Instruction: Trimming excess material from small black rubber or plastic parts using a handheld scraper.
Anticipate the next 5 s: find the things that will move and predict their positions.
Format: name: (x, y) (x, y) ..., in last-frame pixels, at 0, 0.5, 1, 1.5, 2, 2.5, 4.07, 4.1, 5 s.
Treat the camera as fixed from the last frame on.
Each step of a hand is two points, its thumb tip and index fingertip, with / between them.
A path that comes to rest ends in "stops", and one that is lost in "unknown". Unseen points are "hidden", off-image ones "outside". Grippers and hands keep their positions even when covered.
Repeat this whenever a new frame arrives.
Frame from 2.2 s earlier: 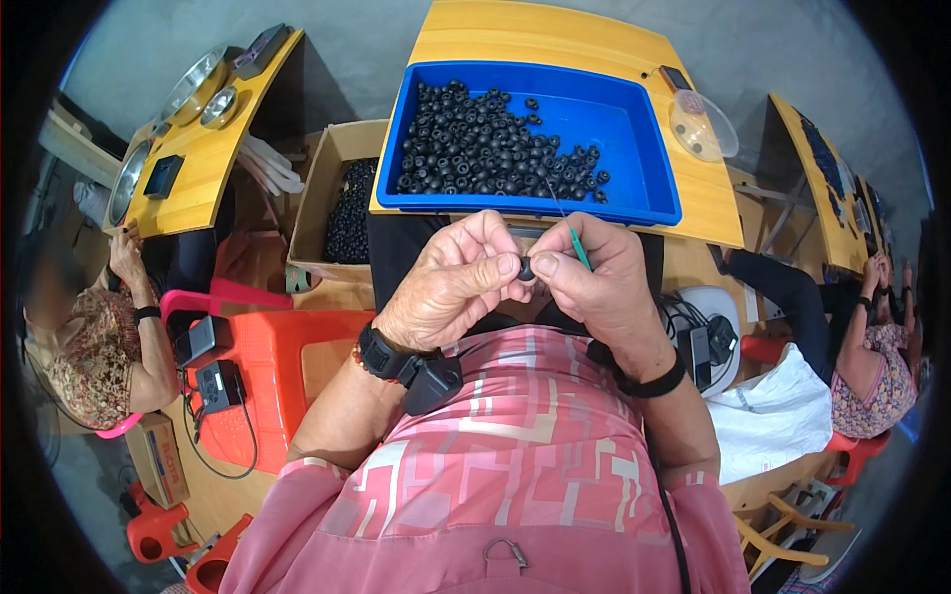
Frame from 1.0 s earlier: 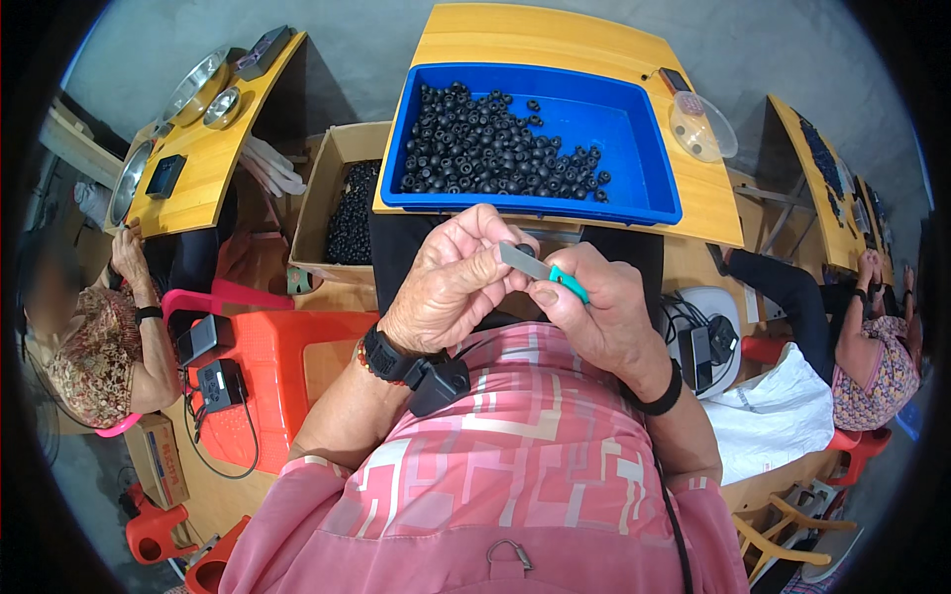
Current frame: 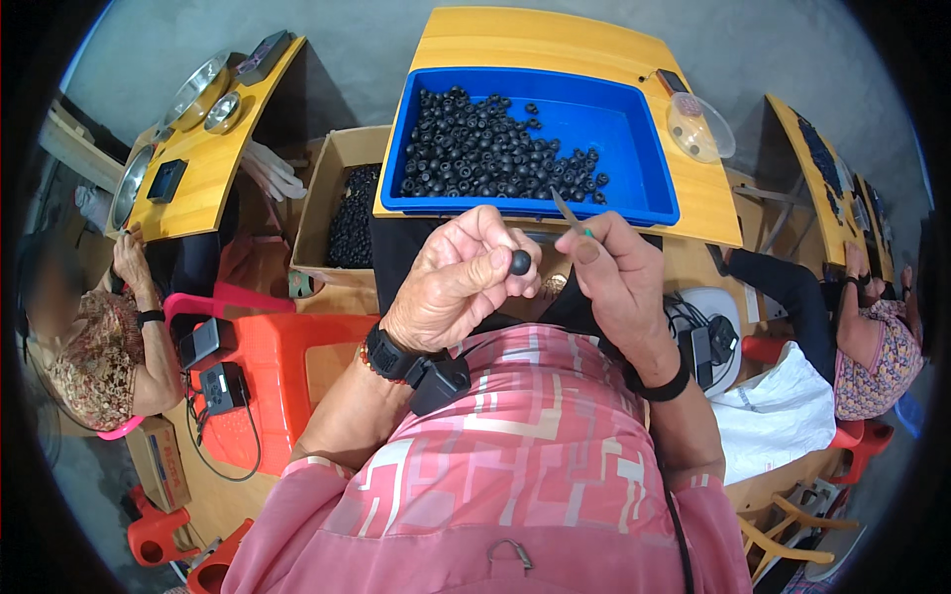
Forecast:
green-handled scraper blade: (582, 229) (557, 284) (576, 272) (546, 273) (545, 270) (605, 222) (575, 233) (575, 234) (544, 272)
small round black part: hidden hidden hidden hidden hidden hidden (486, 185) (493, 195) (523, 250)
left hand: (503, 251)/(501, 252) (506, 252)/(501, 247) (504, 246)/(500, 249) (497, 251)/(506, 244) (497, 262)/(506, 245) (294, 182)/(297, 174) (484, 186)/(484, 172) (490, 195)/(492, 180) (493, 256)/(502, 242)
right hand: (566, 252)/(568, 252) (536, 288)/(534, 249) (542, 288)/(546, 257) (535, 287)/(546, 283) (537, 284)/(546, 286) (608, 238)/(595, 251) (578, 249)/(571, 259) (576, 250)/(569, 258) (537, 286)/(544, 280)

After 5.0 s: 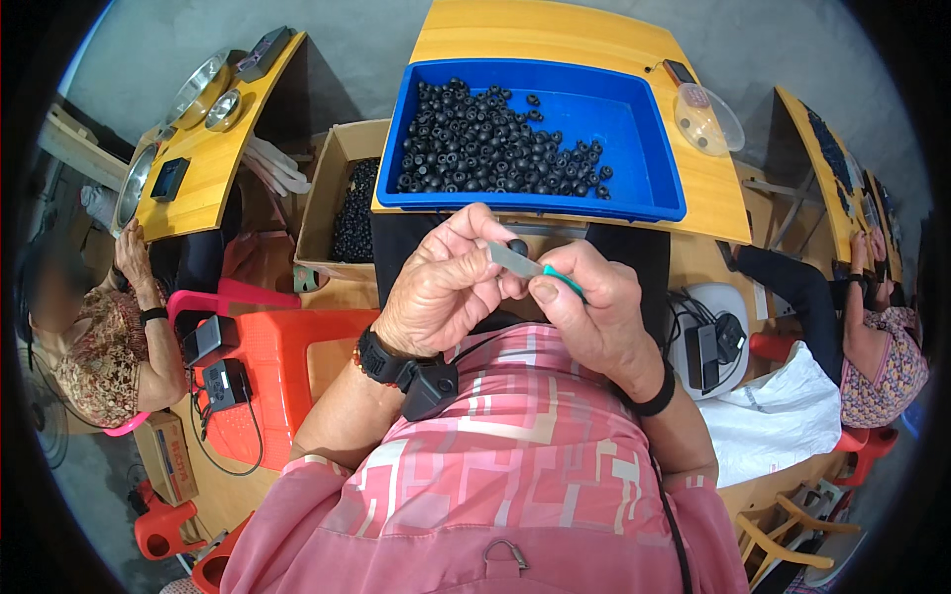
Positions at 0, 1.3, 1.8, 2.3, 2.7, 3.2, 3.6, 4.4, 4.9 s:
green-handled scraper blade: (541, 270) (583, 224) (555, 285) (556, 302) (549, 307) (573, 275) (572, 273) (581, 251) (544, 272)
small round black part: (517, 248) (516, 258) (522, 257) (523, 259) (528, 262) (312, 166) hidden hidden hidden
small round black part: hidden hidden hidden hidden hidden hidden hidden (494, 207) (518, 244)
left hand: (486, 255)/(495, 240) (494, 259)/(502, 252) (501, 253)/(505, 248) (507, 253)/(505, 250) (505, 256)/(501, 254) (303, 174)/(295, 170) (438, 156)/(440, 142) (474, 202)/(493, 192) (494, 238)/(509, 228)
right hand: (533, 286)/(541, 278) (581, 243)/(575, 247) (537, 287)/(531, 250) (528, 304)/(522, 275) (532, 299)/(533, 279) (544, 277)/(555, 262) (540, 271)/(558, 262) (554, 268)/(567, 252) (530, 285)/(540, 272)

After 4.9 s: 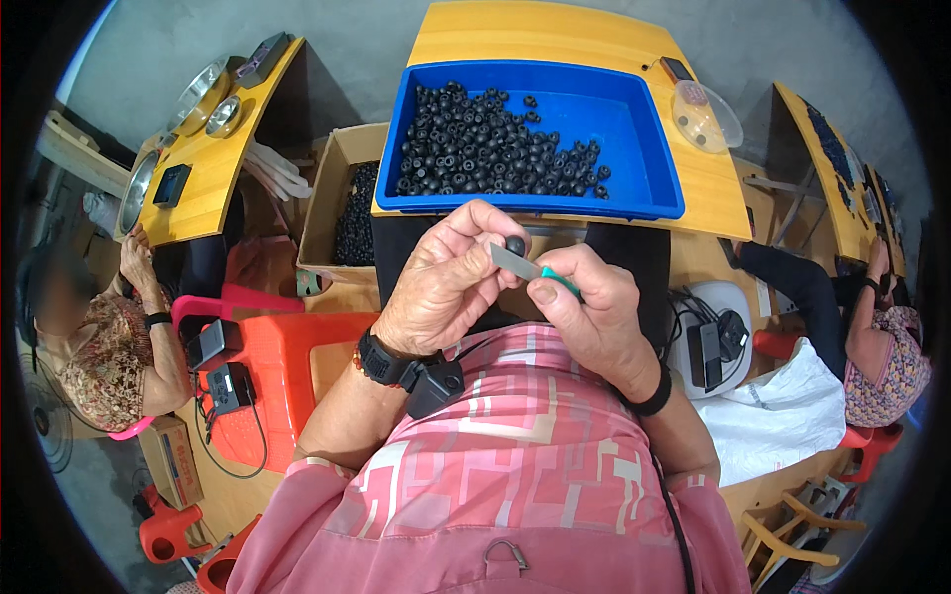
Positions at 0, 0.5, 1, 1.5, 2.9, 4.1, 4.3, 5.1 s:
green-handled scraper blade: (541, 273) (540, 272) (537, 279) (582, 255) (543, 280) (573, 241) (570, 259) (579, 261)
left hand: (490, 241)/(505, 230) (497, 256)/(500, 245) (492, 269)/(500, 249) (501, 247)/(503, 250) (495, 256)/(496, 239) (494, 252)/(490, 247) (492, 243)/(491, 241) (498, 245)/(494, 245)
right hand: (527, 286)/(537, 273) (527, 285)/(539, 278) (524, 293)/(537, 290) (552, 259)/(555, 239) (523, 299)/(539, 283) (549, 255)/(560, 254) (539, 265)/(550, 239) (537, 272)/(547, 247)

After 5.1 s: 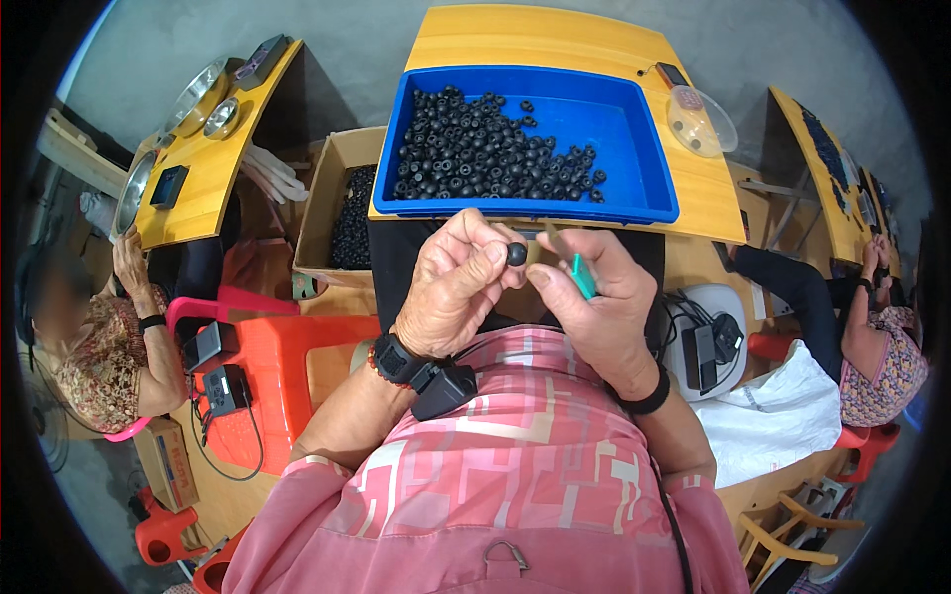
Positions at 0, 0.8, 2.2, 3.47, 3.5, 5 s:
green-handled scraper blade: (575, 263) (653, 238) hidden (793, 5) outside hidden
left hand: (495, 247)/(491, 247) (303, 178)/(296, 177) (535, 177)/(535, 157) (538, 185)/(524, 154) (544, 183)/(530, 152) (527, 181)/(518, 142)
right hand: (534, 274)/(544, 249) (599, 243)/(611, 244) (649, 406)/(576, 300) (809, 69)/outside (855, 90)/outside (892, 146)/(857, 69)

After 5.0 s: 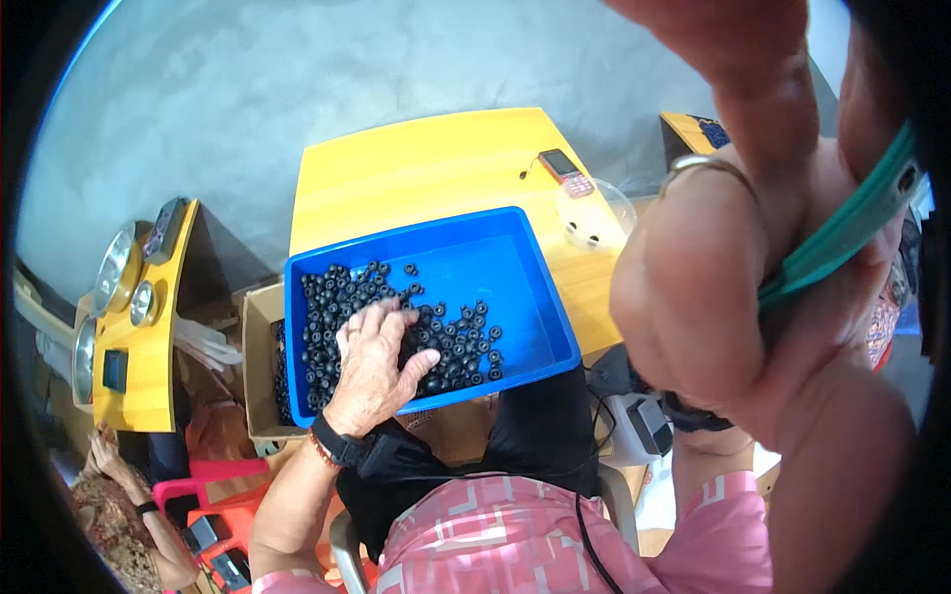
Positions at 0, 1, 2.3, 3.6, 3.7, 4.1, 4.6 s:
green-handled scraper blade: (847, 230) hidden hidden (836, 437) (749, 362) (505, 401) (503, 422)
left hand: (433, 356)/(414, 317) (245, 572)/(88, 308) (340, 398)/(269, 305) (220, 443)/(217, 400) (290, 374)/(293, 349) (404, 348)/(406, 318) (400, 356)/(403, 335)
right hand: (831, 306)/(792, 179) (795, 294)/(744, 233) (851, 279)/(814, 250) unknown

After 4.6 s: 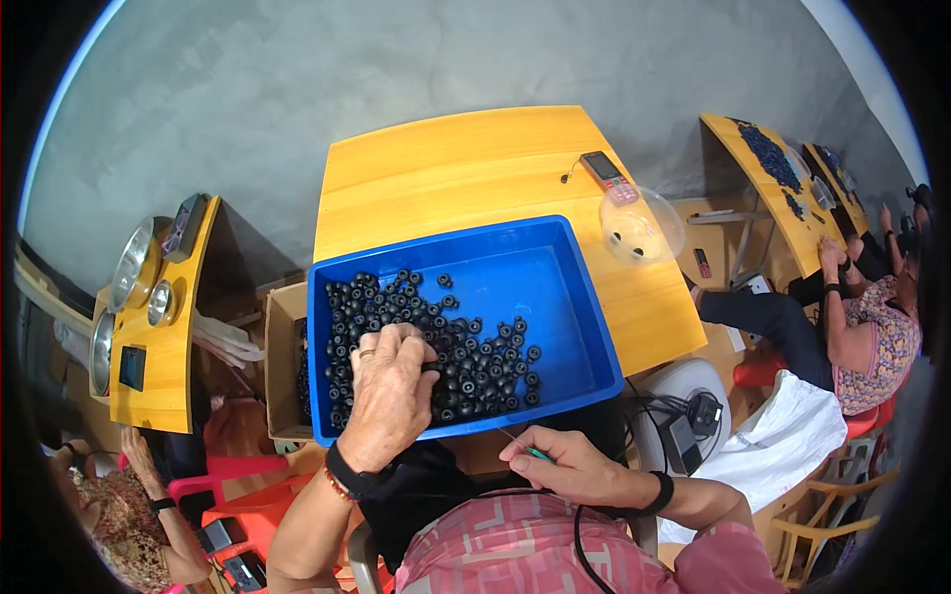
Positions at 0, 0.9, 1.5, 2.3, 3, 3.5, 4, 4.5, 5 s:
green-handled scraper blade: (532, 451) (498, 480) (498, 497) (469, 509) (462, 500) (461, 497) (461, 505) (496, 457) (467, 522)
small round black part: hidden (443, 478) (454, 498) (448, 495) (451, 494) (451, 490) (449, 497) stops
left hand: (426, 381)/(429, 360) (440, 492)/(436, 462) (443, 503)/(441, 483) (428, 500)/(432, 480) (436, 503)/(435, 486) (437, 499)/(434, 483) (435, 506)/(433, 487) stops
right hand: (514, 461)/(505, 457) (510, 490)/(494, 472) (497, 510)/(492, 483) (478, 512)/(476, 500) (471, 507)/(473, 497) (472, 503)/(473, 495) (471, 505)/(474, 503) (508, 469)/(508, 458) (468, 516)/(448, 503)

